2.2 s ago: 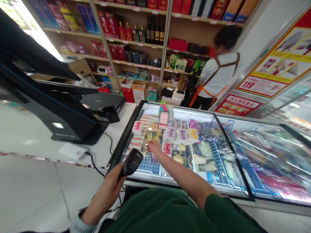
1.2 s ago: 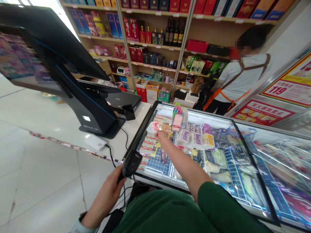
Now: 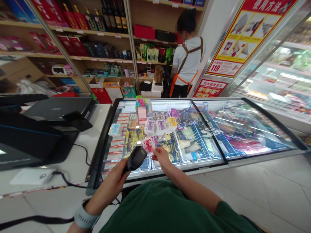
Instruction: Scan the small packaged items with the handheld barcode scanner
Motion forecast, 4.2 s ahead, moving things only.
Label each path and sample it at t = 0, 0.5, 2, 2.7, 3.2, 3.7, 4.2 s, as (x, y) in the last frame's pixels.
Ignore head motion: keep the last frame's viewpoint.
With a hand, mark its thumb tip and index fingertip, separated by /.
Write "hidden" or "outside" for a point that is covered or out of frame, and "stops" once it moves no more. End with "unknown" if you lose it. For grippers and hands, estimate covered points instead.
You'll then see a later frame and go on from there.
black handheld barcode scanner: (135, 160) (124, 165) (85, 178) (127, 165) (135, 164) (127, 163) (119, 162)
small blue-label packet: (115, 129) (115, 129) (115, 131) (141, 148) (145, 148) (151, 140) (151, 140)
left hand: (129, 170)/(132, 157) (118, 176)/(121, 163) (78, 193)/(81, 180) (121, 177)/(124, 163) (129, 175)/(131, 162) (121, 174)/(123, 162) (114, 173)/(115, 161)
right hand: (152, 149)/(155, 151) (153, 146)/(156, 148) (120, 133)/(120, 133) (149, 152)/(149, 151) (152, 154)/(152, 153) (152, 146)/(155, 147) (151, 149)/(152, 152)

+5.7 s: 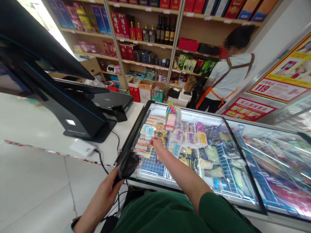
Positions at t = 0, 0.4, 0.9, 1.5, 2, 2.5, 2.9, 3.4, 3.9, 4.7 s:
black handheld barcode scanner: (127, 166) (148, 168) (166, 171) (165, 170) (159, 170) (150, 171) (133, 172) (110, 174) (111, 170) (156, 172)
small blue-label packet: (148, 132) (162, 151) (173, 156) (175, 155) (177, 150) stops
small blue-label packet: hidden (146, 130) (146, 130) (146, 130) (146, 130) (146, 130) (146, 130) (146, 130) (152, 138) (166, 156)
left hand: (122, 179)/(124, 166) (141, 180)/(144, 165) (159, 180)/(162, 167) (159, 180)/(161, 168) (153, 181)/(155, 168) (145, 183)/(147, 169) (128, 184)/(129, 170) (105, 189)/(106, 177) (105, 185)/(107, 173) (149, 183)/(153, 169)
right hand: (150, 136)/(153, 138) (166, 156)/(169, 157) (178, 164)/(180, 165) (180, 162)/(182, 164) (179, 157)/(182, 161) (178, 159)/(178, 166) (153, 155)/(155, 158) (143, 132)/(146, 134) unknown

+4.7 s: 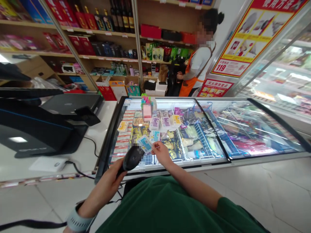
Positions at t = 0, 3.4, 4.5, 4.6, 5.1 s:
black handheld barcode scanner: (132, 159) (79, 182) (134, 159) stops
small blue-label packet: (145, 144) (156, 136) stops
small yellow-label packet: (123, 126) (123, 127) (148, 142) stops
left hand: (125, 171)/(128, 157) (75, 197)/(76, 187) (127, 170)/(130, 157) stops
right hand: (152, 147)/(153, 146) (125, 129)/(125, 130) (155, 147)/(155, 146) stops

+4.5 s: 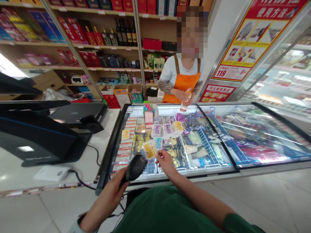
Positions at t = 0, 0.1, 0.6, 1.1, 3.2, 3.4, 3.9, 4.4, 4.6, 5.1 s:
black handheld barcode scanner: (135, 168) (136, 167) (135, 168) (129, 168) (78, 187) (75, 186) (83, 184) (112, 174) (122, 170) (132, 167)
small yellow-label packet: (149, 150) (149, 148) (149, 150) (157, 142) stops
small yellow-label packet: (126, 135) (126, 135) (126, 135) (126, 135) (119, 132) (119, 132) (117, 136) (129, 145) (137, 149) (144, 151)
left hand: (127, 180)/(131, 166) (129, 179)/(132, 165) (128, 180)/(131, 165) (124, 180)/(126, 167) (72, 202)/(74, 190) (69, 204)/(71, 191) (77, 201)/(78, 187) (104, 189)/(108, 175) (114, 185)/(117, 171) (125, 180)/(128, 166)
right hand: (156, 155)/(157, 154) (157, 154)/(157, 154) (155, 154)/(156, 155) (160, 148)/(161, 151) (120, 137)/(128, 132) (120, 137)/(127, 132) (124, 138)/(124, 137) (137, 150)/(137, 147) (144, 153)/(145, 150) (150, 155)/(150, 153)

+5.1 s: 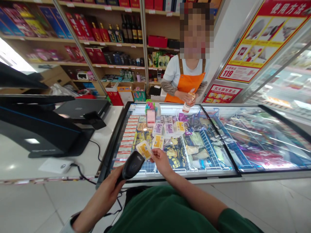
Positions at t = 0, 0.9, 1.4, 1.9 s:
black handheld barcode scanner: (132, 166) (127, 165) (124, 167) (118, 165)
small yellow-label packet: (144, 150) (157, 143) stops
left hand: (124, 179)/(127, 165) (121, 179)/(123, 165) (119, 180)/(119, 167) (120, 180)/(116, 168)
right hand: (150, 154)/(151, 153) (159, 147)/(162, 147) (161, 146)/(165, 147) (134, 175)/(134, 170)

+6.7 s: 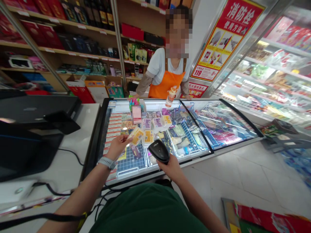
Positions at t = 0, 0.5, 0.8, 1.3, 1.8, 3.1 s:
black handheld barcode scanner: (159, 152) (144, 154) (139, 154) (137, 157) (137, 159) (142, 162)
small yellow-label packet: (136, 136) (122, 138) (116, 138) (113, 142) (108, 143) (103, 133)
left hand: (134, 138)/(131, 139) (120, 141)/(119, 142) (116, 142)/(115, 142) (113, 145)/(113, 144) (108, 145)/(108, 148) (103, 134)/(101, 135)
right hand: (158, 161)/(159, 159) (145, 164)/(145, 159) (141, 164)/(140, 159) (139, 167)/(138, 163) (138, 169)/(138, 164) (143, 171)/(143, 167)

